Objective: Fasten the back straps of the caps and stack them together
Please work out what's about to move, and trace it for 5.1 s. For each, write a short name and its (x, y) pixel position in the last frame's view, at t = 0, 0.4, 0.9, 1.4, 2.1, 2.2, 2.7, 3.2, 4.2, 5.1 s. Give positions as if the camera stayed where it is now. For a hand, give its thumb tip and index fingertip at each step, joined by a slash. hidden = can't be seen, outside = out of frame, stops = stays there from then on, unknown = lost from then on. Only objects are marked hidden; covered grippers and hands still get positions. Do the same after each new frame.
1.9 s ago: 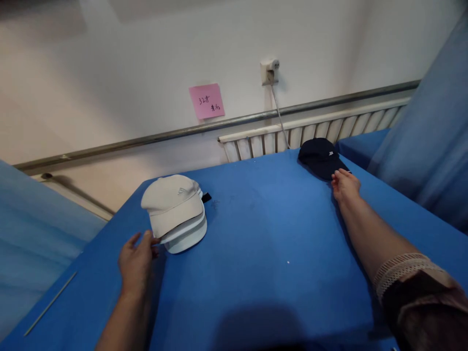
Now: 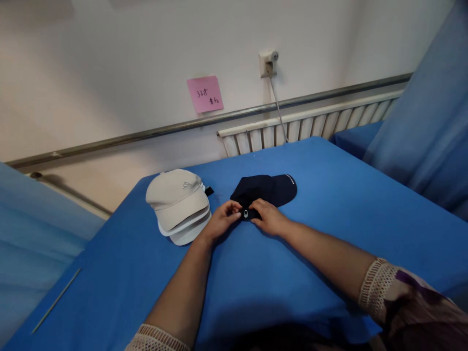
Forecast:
navy baseball cap: (262, 192) (264, 190) (265, 192) (268, 192) (264, 202) (264, 206) (255, 178) (159, 154) (173, 191) (173, 191)
left hand: (241, 215)/(242, 209) (243, 220)/(246, 207) (240, 211)/(243, 204) (246, 216)/(249, 213) (237, 208)/(236, 203) (233, 206)/(232, 198) (261, 207)/(260, 205) (167, 181)/(163, 182) unknown
right hand: (253, 220)/(248, 210) (255, 210)/(253, 209) (255, 207)/(251, 207) (250, 220)/(246, 210) (293, 178)/(294, 185) (290, 184)/(290, 190) (275, 191)/(275, 189) (267, 204)/(266, 203) (264, 208)/(264, 206) (298, 156)/(283, 176)

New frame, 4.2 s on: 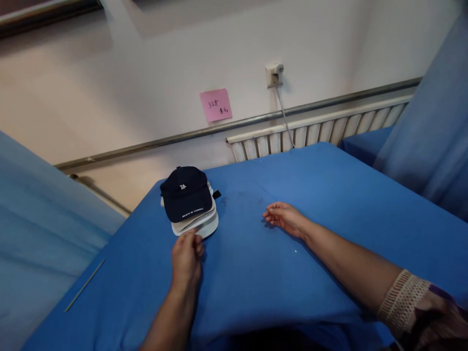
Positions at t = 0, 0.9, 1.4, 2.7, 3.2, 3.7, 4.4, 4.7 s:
navy baseball cap: (186, 193) (186, 193) (186, 193) (186, 193) (187, 189) (220, 175) (276, 205) (280, 203)
right hand: (268, 211)/(268, 209) (299, 162)/(286, 180) (303, 145)/(296, 166) (266, 219)/(263, 217) (265, 217)/(265, 217) (279, 197)/(280, 198) (304, 180)/(304, 181) (292, 186)/(292, 186)

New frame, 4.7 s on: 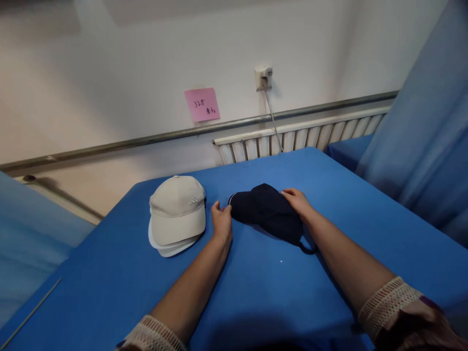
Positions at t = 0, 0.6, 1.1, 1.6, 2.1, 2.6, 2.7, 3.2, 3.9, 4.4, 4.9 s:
navy baseball cap: (268, 211) (261, 197) (250, 192) (249, 192) (248, 192) (247, 192) (247, 192) stops
left hand: (232, 209)/(222, 202) (234, 199)/(236, 197) (245, 217)/(249, 212) (249, 220)/(255, 213) (252, 222)/(258, 211) (257, 226)/(258, 210) (258, 226)/(259, 211) (253, 216)/(252, 216) stops
right hand: (280, 193)/(280, 192) (277, 203)/(276, 195) (277, 197)/(276, 198) (264, 215)/(256, 211) (261, 215)/(258, 212) (260, 214)/(259, 216) (260, 213)/(260, 216) (259, 212)/(260, 213) (257, 215)/(260, 218) (257, 215)/(260, 217) (254, 218)/(259, 219)

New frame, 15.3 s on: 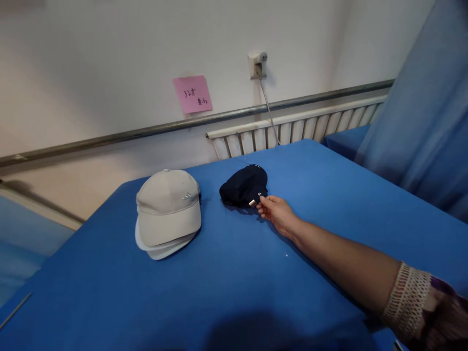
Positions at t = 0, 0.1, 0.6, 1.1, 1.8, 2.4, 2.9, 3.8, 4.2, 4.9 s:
right hand: (258, 196)/(261, 204) (258, 196)/(261, 204) (260, 200)/(263, 206) (257, 202)/(262, 209) (256, 202)/(257, 205) (259, 200)/(266, 202) (258, 200)/(262, 201) (257, 203)/(264, 203) stops

